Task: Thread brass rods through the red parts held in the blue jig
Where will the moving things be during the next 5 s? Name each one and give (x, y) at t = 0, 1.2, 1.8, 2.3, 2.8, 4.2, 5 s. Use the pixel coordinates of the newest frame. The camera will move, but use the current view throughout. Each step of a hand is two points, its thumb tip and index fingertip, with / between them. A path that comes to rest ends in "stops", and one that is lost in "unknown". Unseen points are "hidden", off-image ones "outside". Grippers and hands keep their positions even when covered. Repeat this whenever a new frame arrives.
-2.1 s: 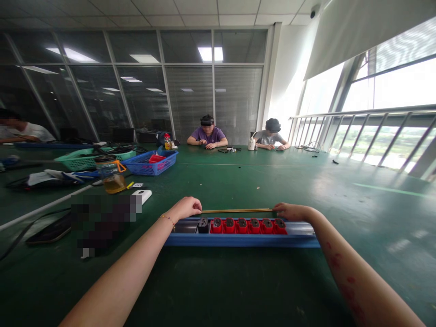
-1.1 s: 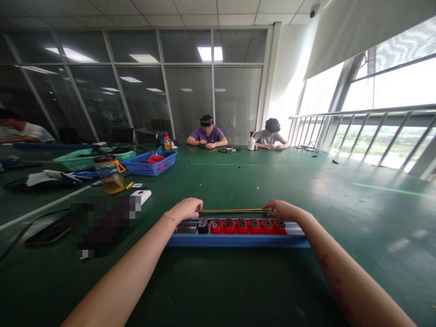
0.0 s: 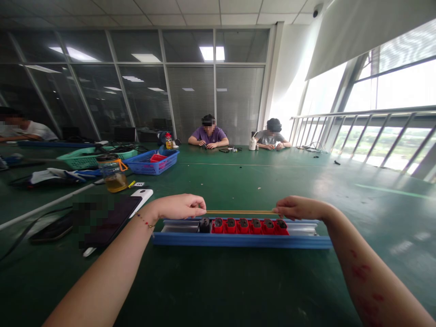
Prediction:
thin brass rod: (241, 213) (238, 220) (240, 219) (245, 217) (235, 201) (234, 210) (235, 211)
thin brass rod: (241, 213) (238, 221) (238, 222) (238, 222) (238, 222) (237, 213) (238, 211)
thin brass rod: (241, 213) (238, 222) stops
left hand: (205, 214)/(204, 215) (203, 221)/(195, 225) (201, 220)/(196, 225) (200, 212)/(201, 214) (201, 197)/(201, 200) (200, 209)/(202, 211) (204, 212)/(202, 212)
right hand: (275, 212)/(285, 220) (279, 224)/(284, 221) (301, 219)/(287, 212) unknown

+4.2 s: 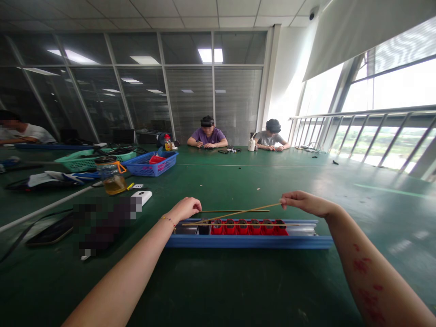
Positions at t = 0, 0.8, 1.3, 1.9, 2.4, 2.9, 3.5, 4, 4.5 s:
thin brass rod: (236, 225) (236, 225) (236, 225) (236, 214) (239, 210) (237, 213) stops
right hand: (283, 202)/(284, 211) (271, 215)/(272, 214) (277, 211)/(277, 212) (281, 203)/(278, 207) (276, 207)/(275, 210) (275, 210)/(268, 210) (280, 220)/(274, 221) (274, 216)/(269, 212) (270, 217)/(266, 216)

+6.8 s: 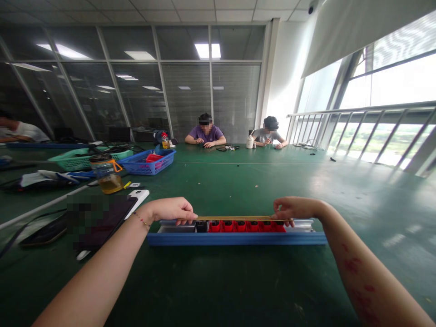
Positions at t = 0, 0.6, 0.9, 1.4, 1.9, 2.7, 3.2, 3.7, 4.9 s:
thin brass rod: (235, 217) (236, 218) (237, 218) (237, 213) (227, 186) (230, 207) (232, 208) stops
thin brass rod: (235, 218) (236, 219) (237, 219) (233, 219) (233, 219) (234, 215) (247, 203) (240, 205) (236, 209)
left hand: (198, 218)/(190, 225) (198, 220)/(193, 223) (199, 217)/(193, 223) (199, 208)/(196, 212) (193, 188)/(191, 189) (197, 209)/(199, 210) (196, 210)/(199, 210) (201, 209)/(199, 211) (198, 211)/(199, 211)
right hand: (275, 218)/(279, 218) (276, 219)/(278, 218) (275, 217)/(279, 218) (275, 217)/(278, 219) (286, 207)/(280, 205) (286, 213)/(285, 216) (302, 192)/(295, 196) (281, 202)/(279, 206) (283, 215)/(284, 216)

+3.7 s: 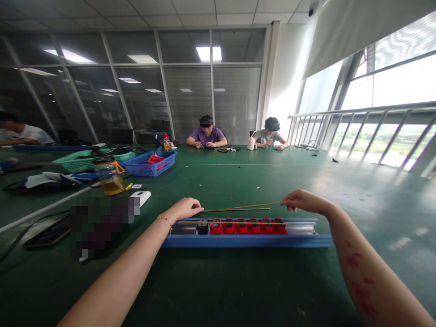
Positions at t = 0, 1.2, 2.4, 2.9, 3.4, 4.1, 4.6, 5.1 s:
thin brass rod: (234, 210) (235, 211) (235, 212) (236, 211) (236, 211) (230, 201) (233, 196) (236, 213)
thin brass rod: (241, 207) (238, 211) (235, 212) (236, 211) (236, 211) (232, 205) (233, 196) (236, 213)
thin brass rod: (233, 223) (233, 223) (234, 208) (236, 211) (236, 211) (232, 207) (233, 197) (236, 213)
left hand: (202, 210)/(200, 212) (200, 213)/(201, 213) (202, 214)/(201, 213) (201, 213)/(201, 213) (197, 212)/(201, 212) (196, 202)/(196, 207) (196, 195)/(196, 202) (203, 211)/(200, 214)
right hand: (283, 204)/(281, 208) (285, 217)/(286, 218) (269, 207)/(266, 206) (277, 214)/(273, 214) (272, 215)/(269, 209) (267, 210)/(262, 200) (263, 203)/(264, 207) (270, 212)/(275, 216)

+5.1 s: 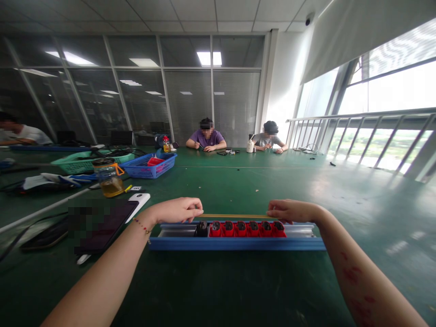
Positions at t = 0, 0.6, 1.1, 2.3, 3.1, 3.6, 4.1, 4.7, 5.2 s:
thin brass rod: (236, 215) (235, 221) (236, 222) (233, 201) (231, 214) stops
thin brass rod: (236, 215) (235, 221) (236, 222) (232, 222) (234, 221) (239, 214) (257, 195) (254, 203) (234, 212)
left hand: (203, 213)/(200, 217) (203, 221)/(198, 222) (200, 222)/(195, 224) (191, 189)/(192, 189) (198, 213)/(198, 214) (198, 214)/(197, 215) (199, 214)/(197, 215) (204, 211)/(196, 216) (199, 216)/(198, 216)
right hand: (269, 215)/(274, 218) (272, 223)/(278, 220) (276, 225)/(280, 223) (282, 224)/(278, 216) (286, 223)/(291, 229) (283, 206)/(283, 211) (303, 177)/(299, 182) (293, 185)/(290, 189) (269, 211)/(265, 211)

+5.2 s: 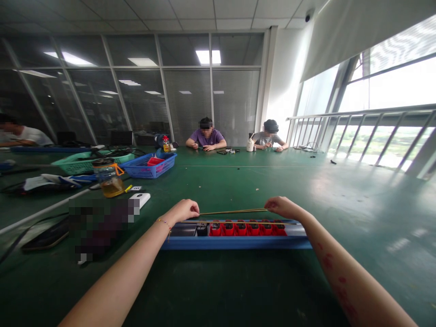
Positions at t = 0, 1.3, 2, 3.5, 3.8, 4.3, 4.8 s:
thin brass rod: (232, 213) (233, 213) (232, 213) (225, 202) (229, 199) (237, 200) (240, 217)
thin brass rod: (234, 211) (236, 213) (233, 213) (231, 209) (230, 206) (237, 200) (240, 217)
thin brass rod: (233, 223) (237, 195) (233, 213) (232, 212) (230, 207) (237, 200) (240, 217)
left hand: (200, 215)/(199, 215) (198, 213)/(199, 215) (200, 215)/(199, 215) (194, 210)/(196, 211) (195, 203)/(198, 207) (199, 202)/(202, 207) (202, 216)/(199, 217)
right hand: (270, 210)/(266, 209) (283, 191)/(280, 196) (270, 211)/(263, 211) (268, 215)/(264, 210) (264, 210)/(259, 194) (273, 204)/(273, 209) (281, 217)/(288, 221)

